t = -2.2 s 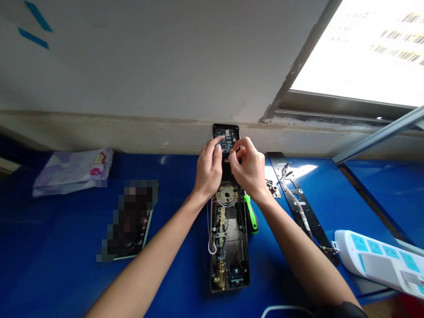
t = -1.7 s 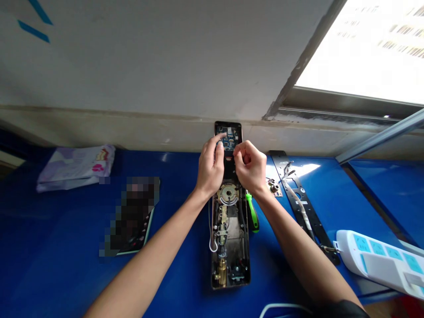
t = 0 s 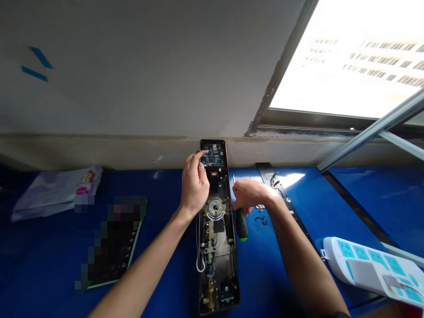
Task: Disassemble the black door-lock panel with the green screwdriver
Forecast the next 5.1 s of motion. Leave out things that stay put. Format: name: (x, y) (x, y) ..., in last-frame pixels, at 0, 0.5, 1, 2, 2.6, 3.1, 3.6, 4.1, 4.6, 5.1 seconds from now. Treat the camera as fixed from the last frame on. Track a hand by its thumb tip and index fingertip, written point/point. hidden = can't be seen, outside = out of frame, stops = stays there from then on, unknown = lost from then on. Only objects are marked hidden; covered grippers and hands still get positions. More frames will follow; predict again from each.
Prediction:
green and black screwdriver: (239, 215) (267, 167) (271, 151) (234, 160) (230, 166) (234, 170) (237, 168) (244, 167) (244, 162) (240, 163)
left hand: (202, 164)/(209, 153) (203, 180)/(199, 158) (211, 187)/(209, 167) (213, 191)/(221, 182) (212, 190)/(215, 168) (216, 191)/(211, 158) (205, 183)/(194, 160) (203, 199)/(184, 174) (204, 195)/(193, 167) (204, 201)/(204, 179)
right hand: (234, 209)/(240, 206) (261, 172)/(262, 164) (260, 145)/(279, 118) (228, 159)/(230, 150) (209, 156)/(228, 160) (234, 165)/(217, 144) (234, 161)/(222, 143) (225, 160)/(224, 154) (239, 155)/(223, 135) (238, 166)/(224, 138)

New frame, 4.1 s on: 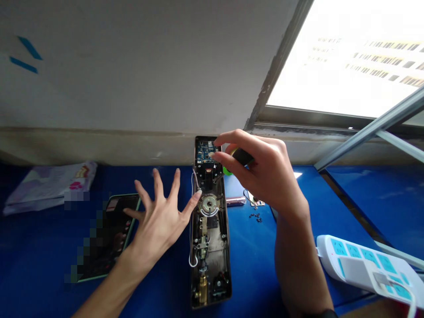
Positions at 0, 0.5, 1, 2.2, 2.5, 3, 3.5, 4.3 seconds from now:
green and black screwdriver: (233, 163) (232, 159) (230, 160) (232, 158) (235, 156) (284, 152) (312, 172) (300, 170)
left hand: (198, 196)/(179, 171) (199, 192)/(187, 164) (198, 198)/(198, 176) (197, 199)/(198, 177) (196, 193)/(202, 177) (236, 185)/(237, 180) (244, 203)/(247, 214) (247, 207)/(249, 215)
right hand: (215, 156)/(215, 150) (230, 152)/(213, 131) (229, 163)/(214, 134) (229, 158)/(220, 129) (236, 158)/(225, 128) (285, 149)/(290, 112) (309, 170)/(297, 147) (299, 171)/(286, 149)

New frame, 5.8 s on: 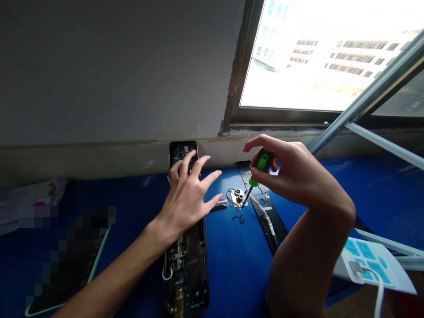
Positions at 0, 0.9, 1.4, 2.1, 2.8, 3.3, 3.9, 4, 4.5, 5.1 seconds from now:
green and black screwdriver: (257, 174) (250, 197) (256, 189) (260, 183) (243, 182) (211, 171) (167, 188) (168, 189) (161, 195) (160, 203)
left hand: (219, 192)/(219, 173) (205, 224)/(208, 184) (227, 210)/(226, 210) (230, 199)/(231, 205) (209, 200)/(208, 174) (209, 227)/(181, 172) (175, 223)/(181, 205) (174, 223)/(182, 204) (176, 223)/(183, 206) (178, 223)/(185, 205)
right hand: (256, 172)/(243, 156) (244, 197)/(234, 179) (253, 188)/(242, 171) (259, 182)/(247, 168) (239, 182)/(230, 167) (204, 166)/(211, 139) (159, 188)/(163, 170) (160, 186)/(164, 171) (151, 195)/(156, 179) (153, 199)/(148, 197)

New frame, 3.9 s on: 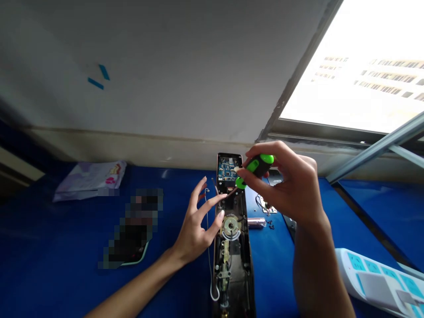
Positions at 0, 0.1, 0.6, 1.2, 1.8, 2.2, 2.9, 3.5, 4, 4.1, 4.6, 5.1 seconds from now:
green and black screwdriver: (246, 176) (247, 177) (241, 181) (243, 187) (248, 184) (241, 190) (250, 185) (252, 186) (250, 189) stops
left hand: (219, 212)/(226, 197) (219, 212)/(226, 196) (219, 213)/(226, 199) (223, 213)/(228, 198) (225, 214)/(220, 185) (225, 215)/(217, 185) (219, 215)/(204, 181) (219, 214)/(209, 179) (218, 216)/(212, 185) stops
right hand: (239, 175)/(245, 162) (240, 174)/(246, 163) (232, 180)/(239, 168) (235, 183)/(235, 180) (239, 173)/(237, 174) (237, 189)/(216, 172) (247, 177)/(231, 164) (252, 187)/(231, 159) (253, 185)/(232, 161) (245, 186)/(233, 168) (248, 187)/(231, 168) (245, 188)/(229, 166)

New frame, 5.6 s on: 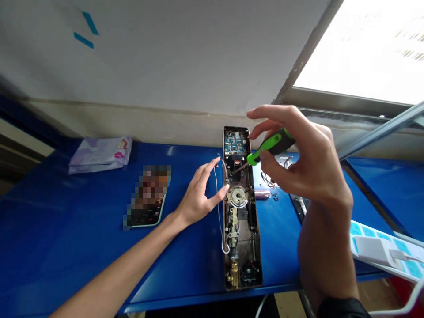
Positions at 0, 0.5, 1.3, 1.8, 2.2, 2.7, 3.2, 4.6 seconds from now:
green and black screwdriver: (261, 154) (261, 152) (267, 146) (339, 129) (350, 141) (345, 150) (335, 131) (243, 131)
left hand: (226, 187)/(220, 159) (225, 188)/(220, 158) (228, 187)/(221, 153) (264, 174)/(265, 158) (264, 172)/(264, 179) (259, 176)/(264, 182) (254, 139)/(259, 135) (221, 177)/(228, 161)
right hand: (262, 153)/(243, 122) (260, 155)/(241, 118) (267, 144)/(255, 119) (331, 130)/(352, 93) (349, 138)/(345, 112) (342, 143)/(332, 127) (331, 126)/(346, 93) (237, 136)/(239, 109)

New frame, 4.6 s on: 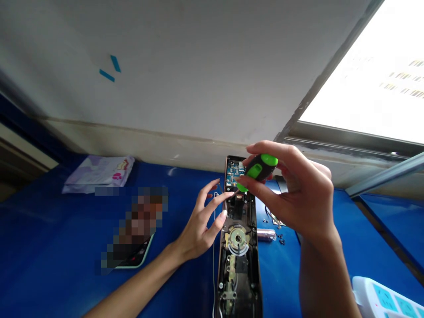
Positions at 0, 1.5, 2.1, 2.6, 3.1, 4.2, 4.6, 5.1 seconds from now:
green and black screwdriver: (249, 178) (257, 182) (254, 182) (257, 183) (259, 183) (263, 184) (267, 185) (265, 186)
left hand: (222, 213)/(231, 195) (229, 214)/(218, 184) (229, 215)/(217, 183) (228, 216)/(218, 185) (229, 215)/(217, 184) (216, 212)/(201, 178) (220, 212)/(206, 175) (228, 224)/(219, 185)
right hand: (241, 181)/(245, 156) (246, 172)/(240, 164) (248, 172)/(230, 147) (244, 180)/(223, 158) (250, 177)/(240, 164) (256, 174)/(246, 165) (263, 182)/(248, 155) (263, 184)/(249, 152)

